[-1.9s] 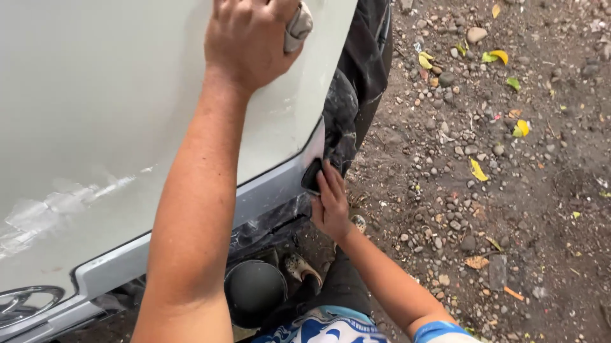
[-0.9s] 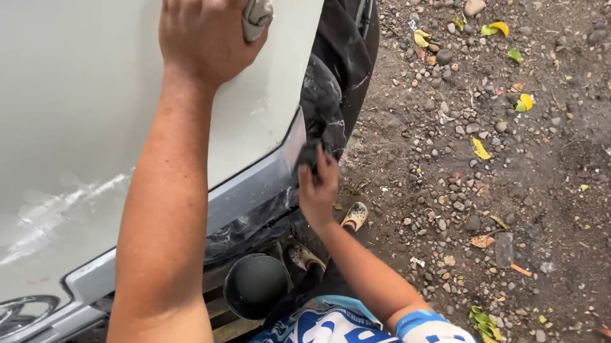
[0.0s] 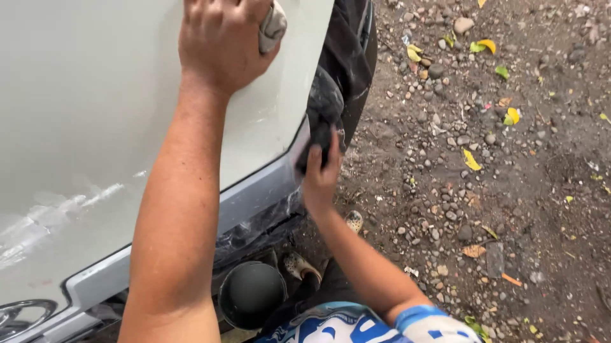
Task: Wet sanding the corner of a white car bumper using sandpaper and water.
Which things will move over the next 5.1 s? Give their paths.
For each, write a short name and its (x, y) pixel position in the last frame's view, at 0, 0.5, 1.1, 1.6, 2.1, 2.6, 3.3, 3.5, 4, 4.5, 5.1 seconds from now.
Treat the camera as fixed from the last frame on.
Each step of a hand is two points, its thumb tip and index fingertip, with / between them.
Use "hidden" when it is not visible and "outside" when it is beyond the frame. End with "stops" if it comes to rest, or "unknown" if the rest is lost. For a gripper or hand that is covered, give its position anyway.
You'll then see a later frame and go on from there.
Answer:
black sandpaper-wrapped sanding block: (317, 147) (319, 126) (313, 156) (320, 123) (318, 158) (316, 130) (318, 106) (318, 136) (306, 182) (310, 160) (298, 169)
left hand: (270, 29)/(262, 7) (269, 32)/(262, 3) (273, 31)/(263, 5) (273, 36)/(263, 13) (267, 37)/(265, 7) (262, 43)/(262, 13) (256, 44)/(255, 17) (260, 38)/(256, 15) (260, 39)/(258, 14) (275, 28)/(269, 16) (278, 31)/(271, 21)
right hand: (316, 147)/(330, 128) (319, 133)/(333, 113) (318, 151)/(328, 130) (324, 128)/(335, 106) (318, 155)/(328, 134) (317, 136)/(330, 113) (318, 116)/(334, 92) (306, 143)/(318, 117) (295, 188)/(297, 172) (293, 180)/(298, 165) (281, 188)/(283, 169)

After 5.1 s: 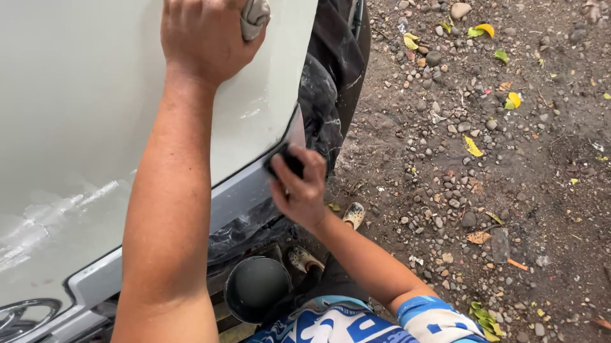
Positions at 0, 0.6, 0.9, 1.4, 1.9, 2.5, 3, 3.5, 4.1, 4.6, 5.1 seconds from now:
black sandpaper-wrapped sanding block: (284, 163) (291, 142) (292, 136) (295, 154) (321, 106) (306, 129) (314, 127) (308, 129) (309, 123) (307, 146) (306, 124)
crumpled light grey rag: (254, 16) (246, 17) (243, 18) (248, 22) (237, 27) (242, 24) (248, 22) (242, 20) (248, 19) stops
left hand: (248, 24)/(240, 14) (246, 24)/(237, 2) (244, 28)/(234, 6) (240, 28)/outside (234, 34)/(224, 0) (238, 33)/(229, 6) (248, 29)/outside (243, 27)/(230, 11) (247, 27)/outside (244, 18)/outside (245, 22)/outside
right hand: (269, 184)/(269, 164) (294, 166)/(301, 142) (297, 163)/(300, 140) (297, 167)/(298, 145) (306, 121)/(323, 90) (303, 147)/(301, 131) (310, 152)/(307, 136) (298, 137)/(311, 115) (307, 124)/(319, 108) (301, 141)/(311, 125) (302, 123)/(314, 107)

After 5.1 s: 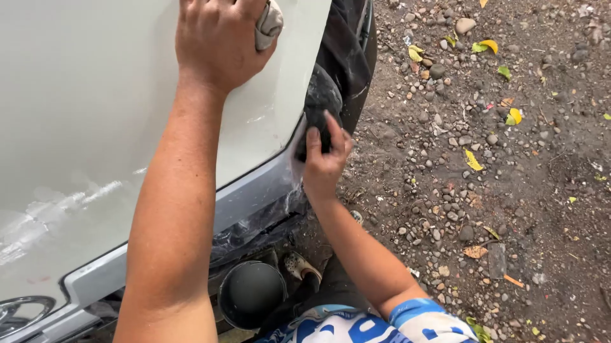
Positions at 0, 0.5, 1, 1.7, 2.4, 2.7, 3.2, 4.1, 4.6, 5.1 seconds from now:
black sandpaper-wrapped sanding block: (317, 133) (318, 140) (320, 133) (311, 102) (303, 134) (303, 141) (306, 156) (312, 138) (317, 157) (313, 143)
crumpled light grey rag: (268, 24) (273, 23) (271, 24) (255, 30) (256, 32) (257, 37) (254, 32) (253, 30) (248, 22) (263, 39)
left hand: (267, 30)/(258, 3) (270, 29)/(262, 0) (265, 36)/(259, 1) (253, 38)/(247, 13) (251, 41)/(252, 0) (253, 45)/(252, 14) (247, 42)/(250, 7) (250, 42)/(247, 15) (250, 33)/(250, 7) (273, 44)/(267, 18)
right hand: (313, 133)/(326, 118) (314, 139)/(326, 126) (318, 127)/(329, 114) (305, 114)/(315, 96) (301, 155)/(308, 133) (300, 161)/(307, 137) (304, 177)/(309, 153) (312, 154)/(309, 136) (316, 175)/(315, 148) (312, 162)/(315, 136)

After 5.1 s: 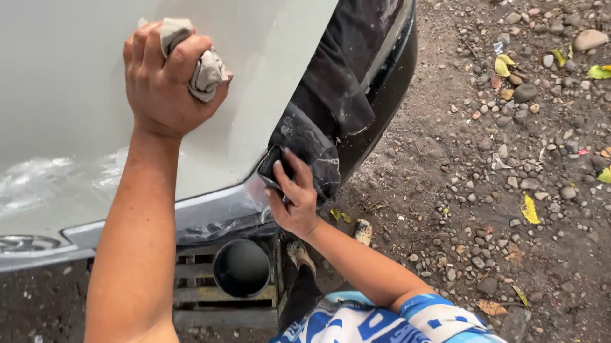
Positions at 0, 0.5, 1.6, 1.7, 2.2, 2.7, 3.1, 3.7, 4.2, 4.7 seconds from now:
black sandpaper-wrapped sanding block: (274, 169) (290, 194) (350, 212) (347, 212) (345, 216) (279, 183) (285, 177) (294, 167) (287, 193) (305, 163)
crumpled light grey rag: (202, 69) (207, 61) (293, 221) (283, 225) (228, 225) (228, 215) (198, 195) (203, 180) (207, 182) (205, 177)
left hand: (219, 71)/(203, 47) (200, 61)/(203, 47) (293, 249)/(302, 240) (293, 244)/(306, 230) (253, 216)/(277, 197) (252, 215)/(270, 195) (206, 201)/(209, 191) (209, 184)/(213, 178) stops
right hand: (270, 187)/(277, 162) (285, 212)/(288, 188) (342, 222)/(355, 197) (340, 224)/(355, 196) (340, 230)/(352, 200) (271, 197)/(272, 180) (277, 190)/(275, 177) (287, 182)/(286, 166) (278, 200)/(283, 187) (295, 174)/(306, 158)

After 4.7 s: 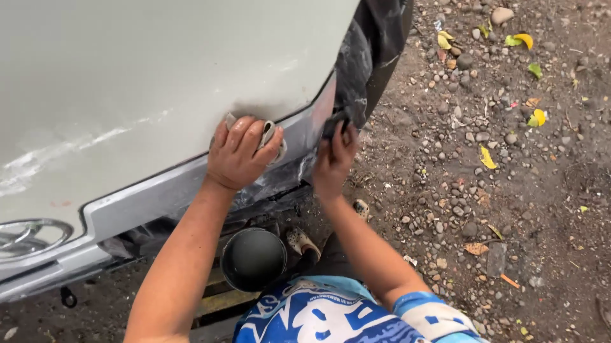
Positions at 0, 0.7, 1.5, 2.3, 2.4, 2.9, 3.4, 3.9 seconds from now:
black sandpaper-wrapped sanding block: (335, 128) (334, 124) (317, 144) (322, 115) (321, 119) (331, 106) (322, 144) (326, 101)
right hand: (326, 141)/(336, 123) (321, 139)/(333, 122) (309, 157)/(318, 140) (318, 134)/(323, 119) (314, 138)/(320, 123) (322, 123)/(342, 101) (319, 151)/(321, 135) (318, 129)/(324, 112)

